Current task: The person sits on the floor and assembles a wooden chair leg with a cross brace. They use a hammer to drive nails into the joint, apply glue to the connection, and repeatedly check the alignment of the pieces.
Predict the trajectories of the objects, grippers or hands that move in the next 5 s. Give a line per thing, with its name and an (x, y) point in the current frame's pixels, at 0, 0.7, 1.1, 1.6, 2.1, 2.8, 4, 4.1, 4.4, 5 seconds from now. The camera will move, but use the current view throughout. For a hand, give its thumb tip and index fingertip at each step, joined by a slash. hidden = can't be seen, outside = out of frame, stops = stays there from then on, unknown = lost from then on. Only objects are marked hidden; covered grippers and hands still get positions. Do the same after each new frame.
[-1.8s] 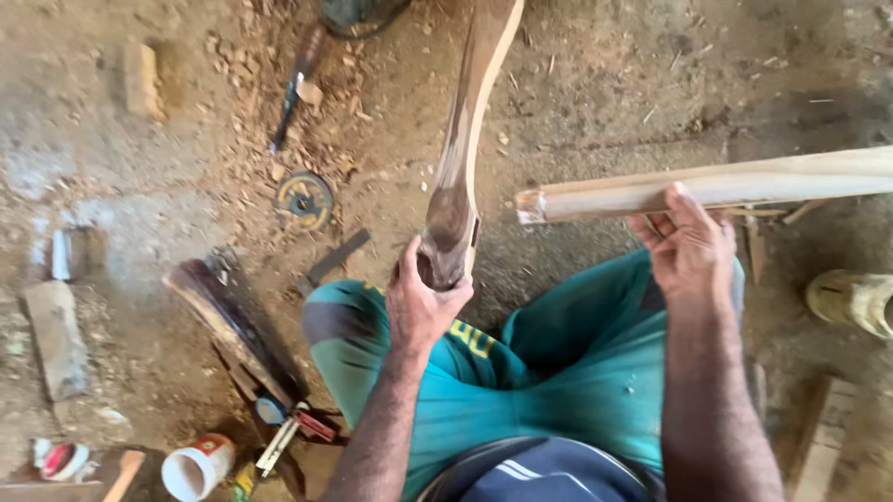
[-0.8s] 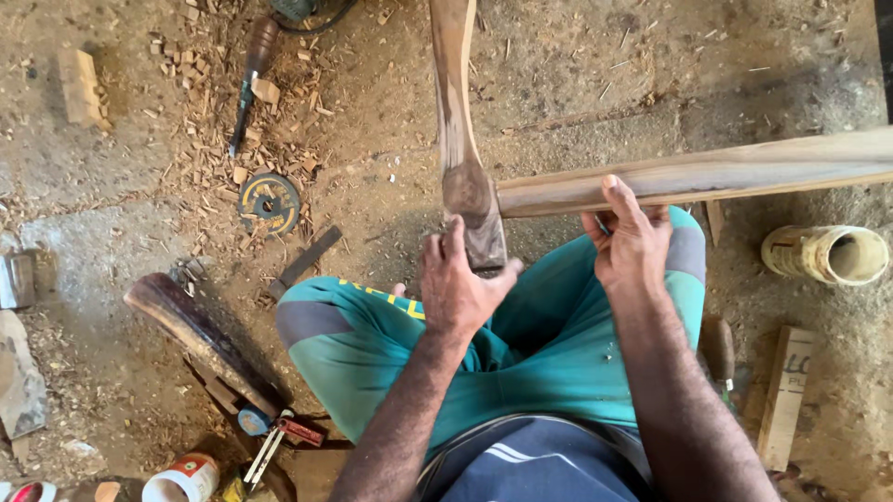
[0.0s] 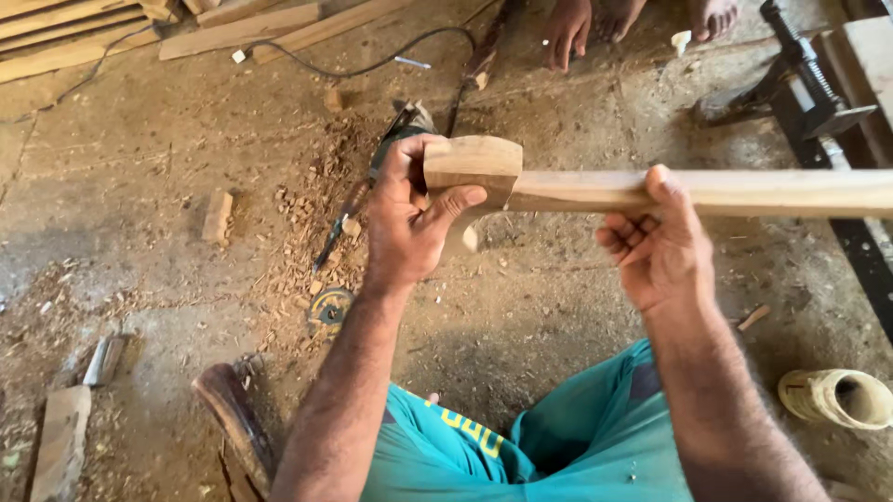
curved wooden chair leg: (469, 195) (458, 205) (458, 187) (468, 201) (463, 193) (466, 195) (469, 221) (468, 223) (460, 228) (466, 210)
long wooden cross brace: (712, 192) (705, 198) (713, 194) (723, 189) (748, 152) (790, 150) (725, 176) (718, 172) (738, 174) (713, 161)
left hand: (478, 195)/(447, 150) (469, 178)/(430, 110) (514, 229)/(427, 140) (508, 234)/(422, 141) (490, 215)/(422, 135) (476, 179)/(456, 176) (475, 193)/(458, 167) (475, 191)/(458, 165) (469, 196)/(443, 149) (471, 217)/(438, 155)
right hand: (667, 180)/(641, 192) (658, 177)/(619, 191) (653, 173)/(620, 187) (648, 163)/(623, 182) (653, 136)/(620, 153) (663, 152)/(651, 155) (621, 165)/(620, 171) (624, 162)/(626, 167) (614, 165)/(616, 174) (634, 163)/(611, 170)

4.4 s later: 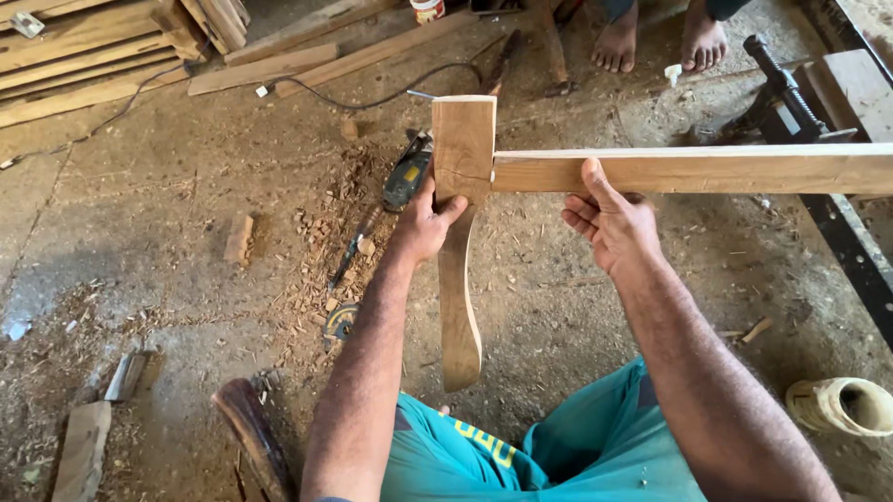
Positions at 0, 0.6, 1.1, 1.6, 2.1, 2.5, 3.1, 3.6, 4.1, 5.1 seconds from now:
curved wooden chair leg: (458, 230) (459, 208) (443, 256) (460, 258) (423, 285) (473, 280) (471, 370) (472, 391) (475, 388) (487, 355)
long wooden cross brace: (705, 170) (680, 158) (639, 239) (770, 250) (772, 237) (614, 248) (621, 321) (603, 301) (600, 310) (632, 325)
left hand: (465, 200)/(442, 159) (463, 213)/(434, 160) (465, 221)/(457, 203) (451, 229)/(444, 203) (472, 244)/(464, 226) (488, 248)/(477, 237) (482, 337)/(464, 329) (492, 366)/(448, 336) (496, 362)/(453, 329) (505, 356)/(461, 314)
right hand: (591, 165)/(598, 178) (608, 163)/(591, 172) (604, 217)/(578, 229) (652, 216)/(617, 224) (602, 196)/(583, 211) (600, 239)/(582, 254) (561, 323)/(556, 337) (606, 326)/(597, 292) (614, 327)/(598, 302) (649, 337)/(639, 308)

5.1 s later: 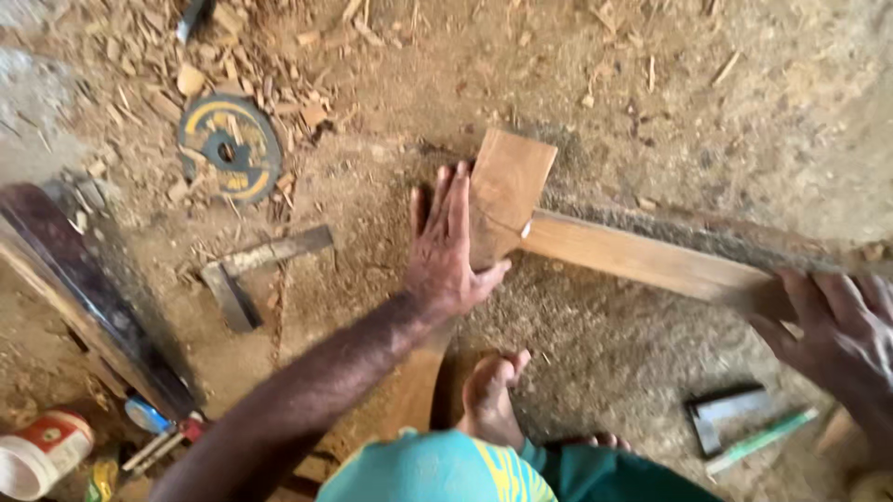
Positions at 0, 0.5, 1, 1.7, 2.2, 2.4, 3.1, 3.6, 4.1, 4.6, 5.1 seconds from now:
curved wooden chair leg: (472, 272) (487, 274) (485, 269) (496, 257) (465, 298) (456, 304) (499, 254) (506, 247) (511, 247) (499, 249) (514, 266)
long wooden cross brace: (739, 283) (748, 313) (739, 316) (736, 320) (714, 309) (718, 309) (744, 307) (734, 308) (747, 311) (737, 315) (760, 315)
left hand: (503, 267)/(454, 171) (524, 303)/(471, 177) (525, 297)/(469, 178) (531, 302)/(478, 193) (494, 332)/(442, 253) (486, 331)/(419, 247) (527, 285)/(481, 188) (523, 282)/(486, 187) (538, 285)/(491, 191) (527, 279)/(484, 200) (543, 289)/(493, 211)
right hand: (748, 318)/(781, 273) (731, 336)/(779, 291) (725, 345)/(774, 299) (727, 340)/(759, 298) (714, 334)/(749, 291) (708, 331)/(750, 292) (732, 327)/(781, 298) (730, 329)/(779, 298) (736, 336)/(784, 301) (733, 338)/(781, 307) (591, 270)/(580, 273)

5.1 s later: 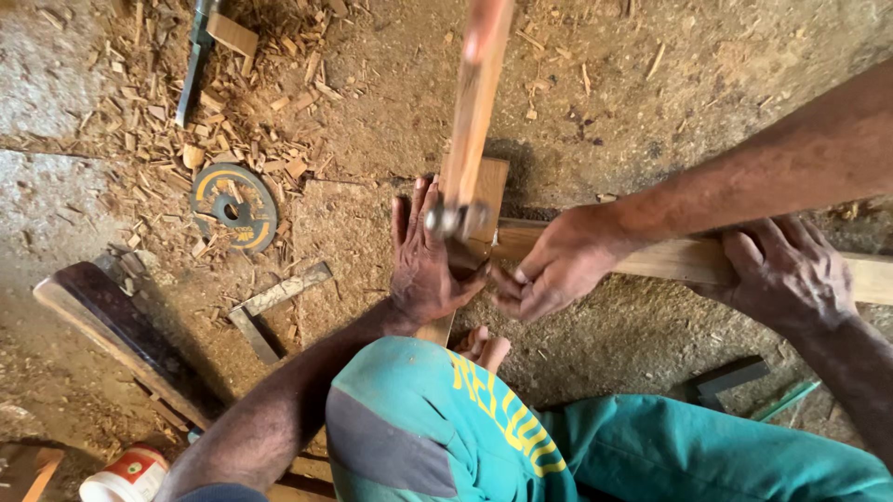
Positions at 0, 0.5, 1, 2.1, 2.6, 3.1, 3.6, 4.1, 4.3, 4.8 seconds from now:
curved wooden chair leg: (465, 251) (459, 252) (457, 247) (457, 242) (457, 242) (455, 239) (449, 217) (449, 216) (459, 202) (464, 216)
long wooden cross brace: (698, 259) (688, 259) (685, 256) (680, 252) (680, 254) (673, 251) (685, 258) (677, 251) (680, 254) (659, 255)
left hand: (500, 267)/(432, 205) (486, 266)/(427, 193) (480, 262)/(425, 191) (488, 257)/(421, 187) (482, 265)/(425, 188) (483, 270)/(416, 192) (471, 261)/(407, 180) (484, 265)/(417, 176) (486, 261)/(422, 177) (490, 271)/(420, 179)
right hand: (539, 242)/(534, 246) (519, 259)/(508, 254) (583, 185)/(524, 259) (505, 219)/(491, 240) (510, 230)/(493, 244) (516, 225)/(504, 239) (518, 229)/(516, 230) (527, 235)/(517, 228) (527, 223)/(518, 225) (530, 227)/(514, 238)

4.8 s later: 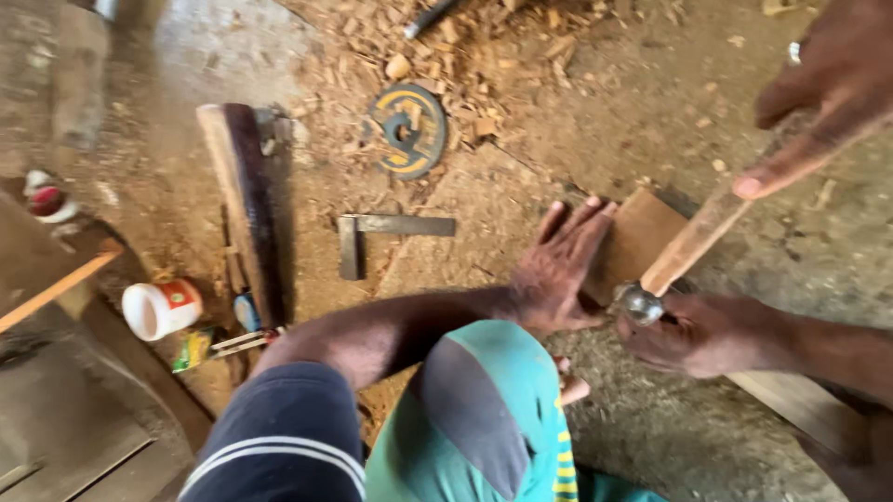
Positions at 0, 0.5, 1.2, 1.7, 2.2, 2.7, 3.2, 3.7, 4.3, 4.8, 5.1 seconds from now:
curved wooden chair leg: (621, 265) (613, 262) (609, 264) (607, 268) (611, 271) (607, 266) (611, 266) (603, 263) (583, 265) (571, 268) (572, 259)
long wooden cross brace: (802, 404) (814, 395) (824, 406) (800, 406) (807, 410) (803, 403) (802, 405) (803, 400) (792, 395) (801, 396) (810, 388)
left hand: (606, 324)/(607, 212) (605, 314)/(604, 212) (617, 320)/(602, 213) (612, 315)/(603, 210) (608, 312)/(608, 211) (598, 311)/(606, 210) (609, 302)/(608, 210) (599, 308)/(602, 208) (564, 305)/(588, 205) (562, 294)/(582, 197) (564, 287)/(581, 187)
right hand: (669, 308)/(651, 309) (666, 288)/(654, 291) (674, 296)/(655, 293) (785, 428)/(838, 390) (786, 426)/(841, 399) (784, 426)/(845, 402) (782, 422)/(843, 403) (782, 424)/(846, 401) (781, 423)/(846, 403) (787, 404)/(841, 386) (785, 406)/(842, 387)

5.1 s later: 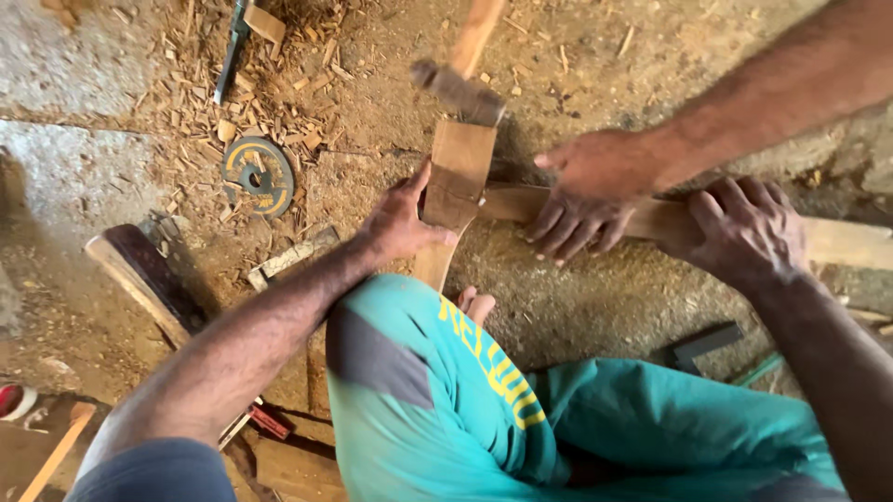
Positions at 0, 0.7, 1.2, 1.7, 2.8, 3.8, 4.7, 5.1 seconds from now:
curved wooden chair leg: (446, 216) (443, 236) (440, 237) (448, 250) (438, 239) (442, 244) (449, 232) (451, 242)
long wooden cross brace: (677, 220) (677, 229) (670, 234) (667, 242) (663, 252) (666, 252) (672, 245) (713, 260)
left hand: (452, 242)/(421, 153) (454, 238)/(440, 162) (447, 241)/(418, 167) (453, 252)/(421, 171) (448, 256)/(439, 192) (446, 259)/(420, 196) (454, 260)/(422, 172) (418, 270)/(392, 213)
right hand: (668, 245)/(697, 206) (673, 255)/(700, 204) (674, 266)/(696, 202) (674, 266)/(694, 207) (672, 287)/(690, 219) (673, 281)/(691, 218) (672, 272)/(708, 236) (662, 310)/(714, 263)

